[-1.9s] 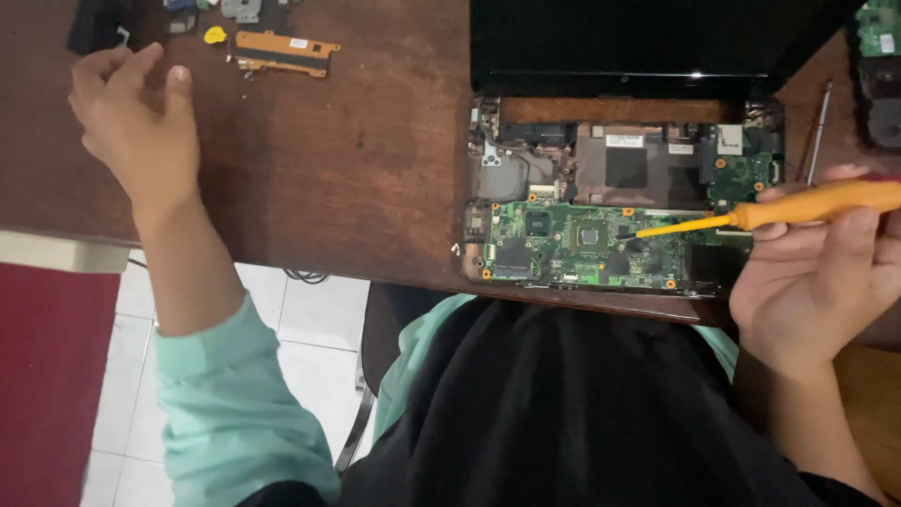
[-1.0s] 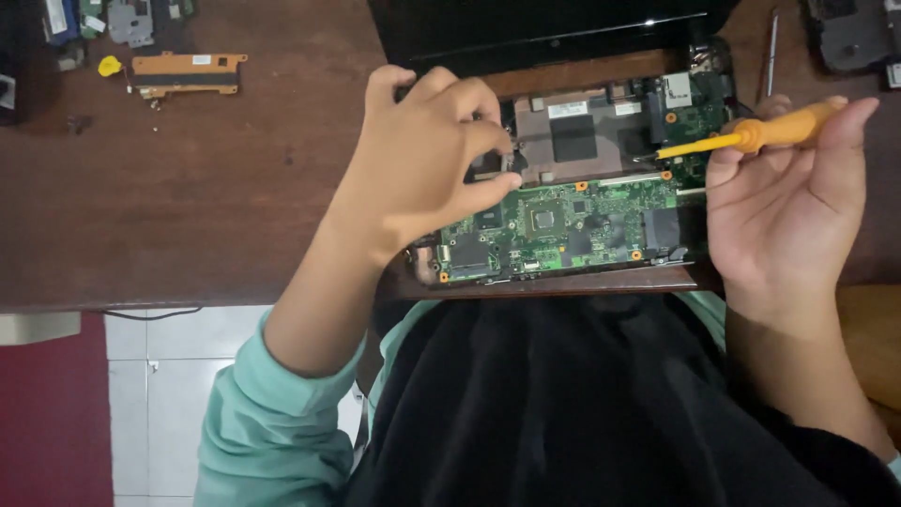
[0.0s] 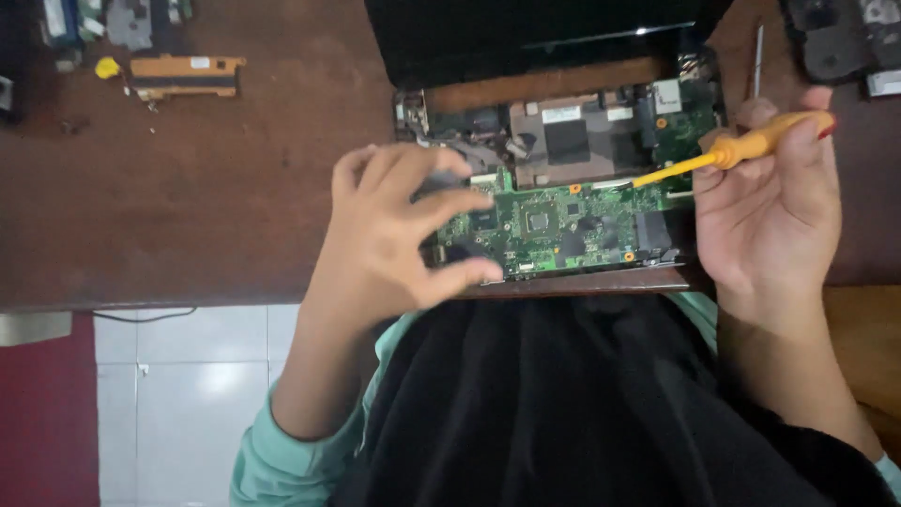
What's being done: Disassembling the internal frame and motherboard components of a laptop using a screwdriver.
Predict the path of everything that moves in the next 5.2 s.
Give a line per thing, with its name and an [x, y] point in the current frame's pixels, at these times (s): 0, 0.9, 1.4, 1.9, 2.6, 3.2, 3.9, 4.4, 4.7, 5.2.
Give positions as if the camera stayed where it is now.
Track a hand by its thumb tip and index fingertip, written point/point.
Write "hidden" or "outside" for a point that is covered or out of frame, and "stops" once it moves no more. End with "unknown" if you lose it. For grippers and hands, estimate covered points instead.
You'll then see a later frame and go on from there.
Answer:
yellow screwdriver with red cap: [743, 146] [541, 246] [512, 273] [474, 294] [483, 288] [469, 279] [484, 252] stops
left hand: [504, 268]/[484, 205] [490, 292]/[464, 292] [492, 298]/[467, 288] [490, 286]/[470, 271] [493, 287]/[464, 282] [492, 290]/[475, 264] [494, 295]/[468, 281] stops
right hand: [810, 130]/[815, 101] [542, 305]/[581, 203] [500, 324]/[532, 241] [484, 290]/[452, 272] [498, 279]/[452, 277] [489, 274]/[439, 255] [510, 249]/[457, 222] [487, 267]/[467, 237] [515, 260]/[473, 238] [506, 259]/[465, 233]

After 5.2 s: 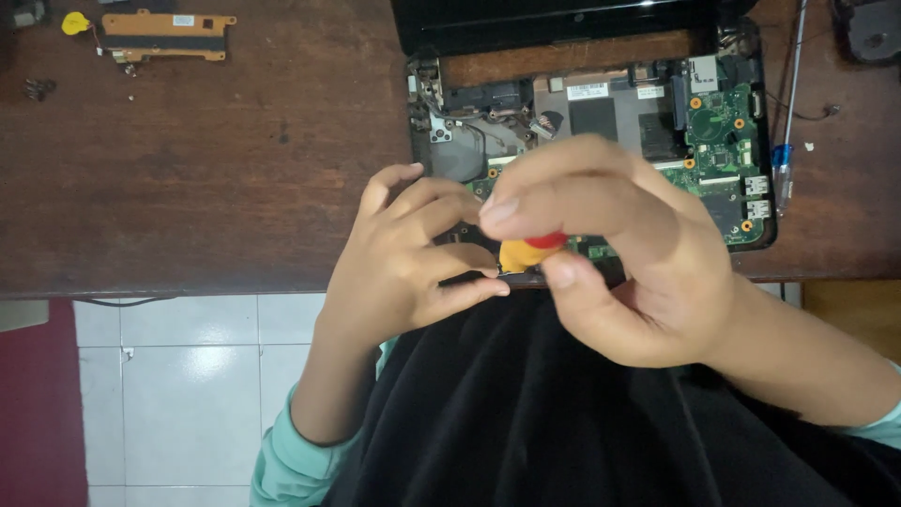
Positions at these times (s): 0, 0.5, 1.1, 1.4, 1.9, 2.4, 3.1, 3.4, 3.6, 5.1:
yellow screwdriver with red cap: [528, 249] [530, 257] [529, 265] [524, 253] [527, 276] [525, 250] [580, 231] [607, 211] [575, 229] [540, 263]
right hand: [550, 252]/[503, 222] [516, 261]/[501, 231] [520, 274]/[510, 244] [557, 252]/[508, 224] [517, 279]/[500, 253] [527, 308]/[516, 279] [612, 239]/[601, 177] [653, 218]/[660, 141] [605, 237]/[604, 171] [571, 263]/[525, 239]

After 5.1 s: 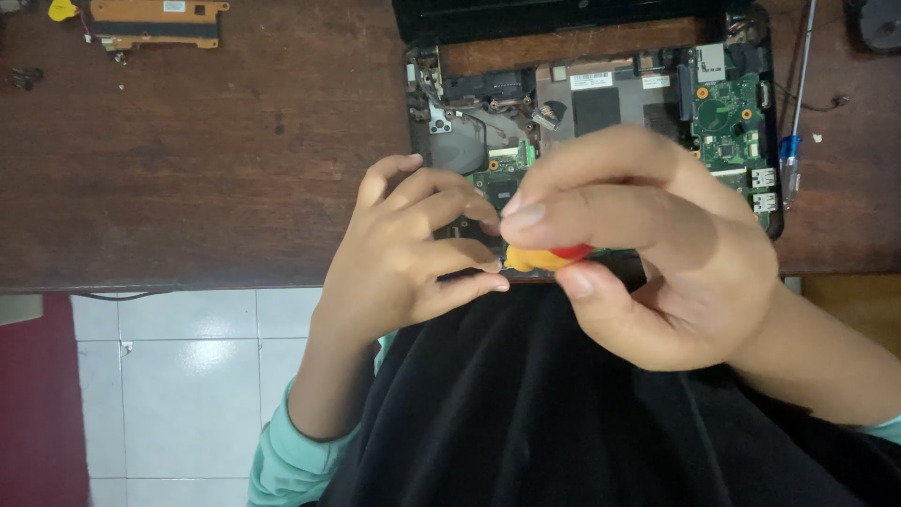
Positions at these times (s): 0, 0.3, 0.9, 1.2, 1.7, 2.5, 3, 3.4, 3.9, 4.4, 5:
yellow screwdriver with red cap: [541, 256] [531, 257] [530, 254] [542, 260] [534, 252] [532, 245] [533, 248] [536, 257] [605, 223] [627, 217] [722, 168]
left hand: [517, 282]/[486, 269] [517, 283]/[482, 275] [516, 283]/[485, 271] [517, 283]/[483, 274] [517, 284]/[483, 273] [518, 281]/[481, 275] [517, 281]/[482, 273] [516, 282]/[483, 272] [516, 293]/[483, 259] [507, 259]/[492, 261] [309, 103]/[315, 114]
right hand: [572, 256]/[525, 231] [563, 299]/[539, 267] [591, 259]/[546, 249] [567, 263]/[538, 237] [569, 292]/[542, 250] [539, 289]/[539, 261] [560, 291]/[542, 264] [570, 258]/[537, 231] [665, 236]/[665, 192] [710, 232]/[742, 176] [810, 146]/[840, 94]

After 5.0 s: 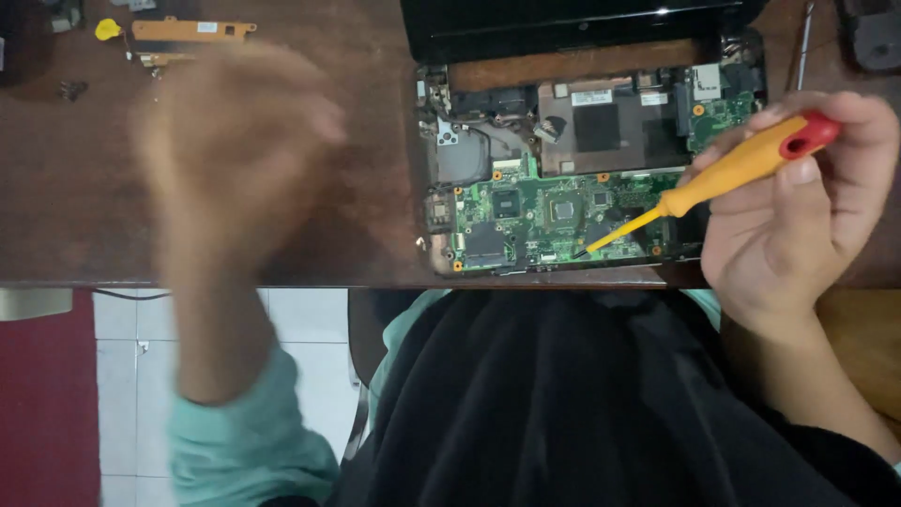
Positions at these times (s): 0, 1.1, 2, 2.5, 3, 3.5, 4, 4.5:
yellow screwdriver with red cap: [718, 177] [724, 177] [687, 182] [668, 179] [667, 180] [668, 178] [661, 177] [661, 175]
left hand: [327, 111]/[332, 121] [203, 79]/[211, 59] [493, 232]/[491, 241] [500, 258]/[493, 260] [504, 257]/[495, 261] stops
right hand: [802, 158]/[830, 108] [805, 150]/[832, 99] [769, 156]/[794, 124] [727, 150]/[747, 134] [728, 144]/[737, 131] [731, 140]/[742, 130] [713, 135]/[724, 126] [721, 132]/[726, 125]

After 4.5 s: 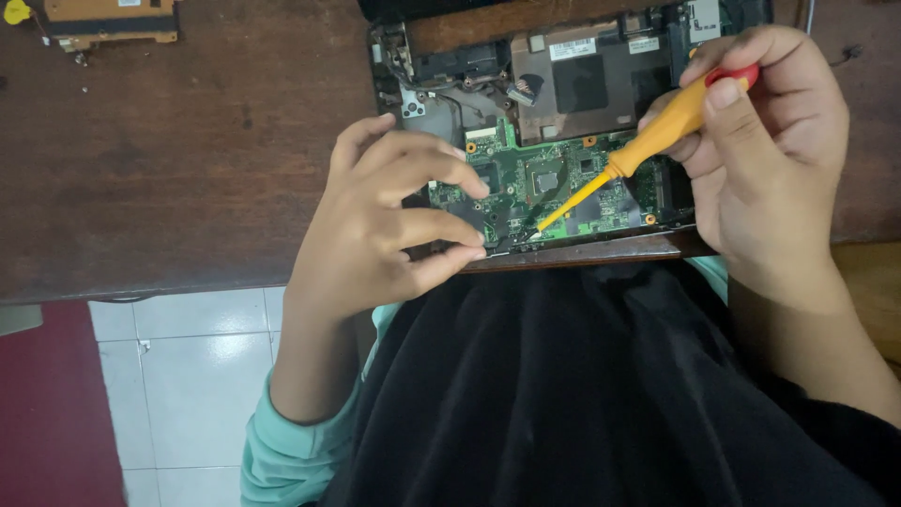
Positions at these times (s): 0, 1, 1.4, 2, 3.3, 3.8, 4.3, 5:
yellow screwdriver with red cap: [652, 138] [687, 140] [688, 140] [694, 141] [696, 142] [694, 142] [695, 138] [696, 127]
left hand: [490, 242]/[473, 247] [467, 262]/[509, 245] [479, 249]/[511, 247] [482, 227]/[500, 243] [524, 232]/[504, 240] [502, 228]/[519, 239] [361, 158]/[352, 178] [128, 70]/[103, 32]
right hand: [718, 84]/[724, 74] [762, 86]/[762, 85] [767, 81]/[764, 82] [771, 83]/[769, 81] [773, 83]/[772, 83] [774, 80]/[772, 81] [774, 78]/[773, 77] [767, 72]/[777, 69]

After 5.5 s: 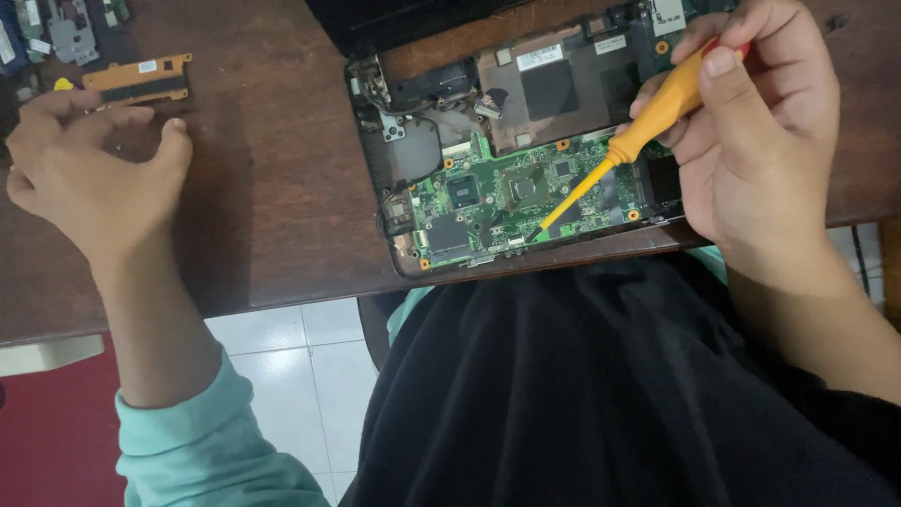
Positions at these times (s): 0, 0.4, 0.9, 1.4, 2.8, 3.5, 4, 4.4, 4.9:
orange metal plate with black stripe: [138, 82] [138, 82] [143, 74] [147, 53] [132, 80] stops
left hand: [170, 127]/[147, 119] [164, 135]/[140, 104] [138, 105]/[136, 67] [118, 87]/[149, 86] [36, 142]/[54, 98] [137, 120]/[159, 105] [152, 109]/[155, 102] [154, 109]/[159, 106] [166, 128]/[158, 120]
right hand: [715, 54]/[727, 50] [719, 54]/[730, 48] [717, 54]/[729, 52] [720, 51]/[733, 47] [716, 47]/[729, 39] [713, 46]/[727, 40] [712, 45]/[727, 38] [711, 45]/[727, 40] [735, 47]/[762, 3]

